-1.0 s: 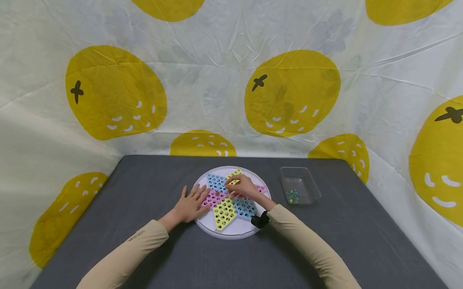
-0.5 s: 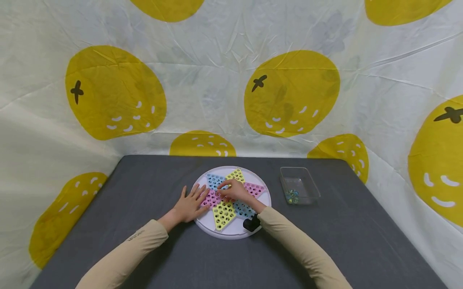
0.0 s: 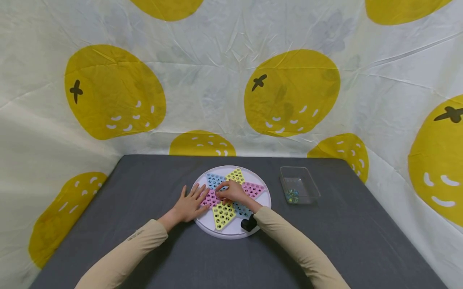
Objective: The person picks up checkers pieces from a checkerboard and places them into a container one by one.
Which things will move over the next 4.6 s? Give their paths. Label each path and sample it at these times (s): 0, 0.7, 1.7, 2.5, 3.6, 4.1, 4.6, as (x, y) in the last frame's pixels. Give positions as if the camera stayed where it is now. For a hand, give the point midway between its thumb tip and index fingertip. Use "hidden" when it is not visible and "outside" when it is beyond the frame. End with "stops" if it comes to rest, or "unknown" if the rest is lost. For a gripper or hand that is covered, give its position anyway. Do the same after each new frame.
small glass marble: (216, 194) (217, 194) (221, 193) (233, 191) (257, 187) (269, 186) (282, 183)
right hand: (220, 194) (221, 194) (225, 193) (236, 193) (262, 189) (274, 187) (287, 185)

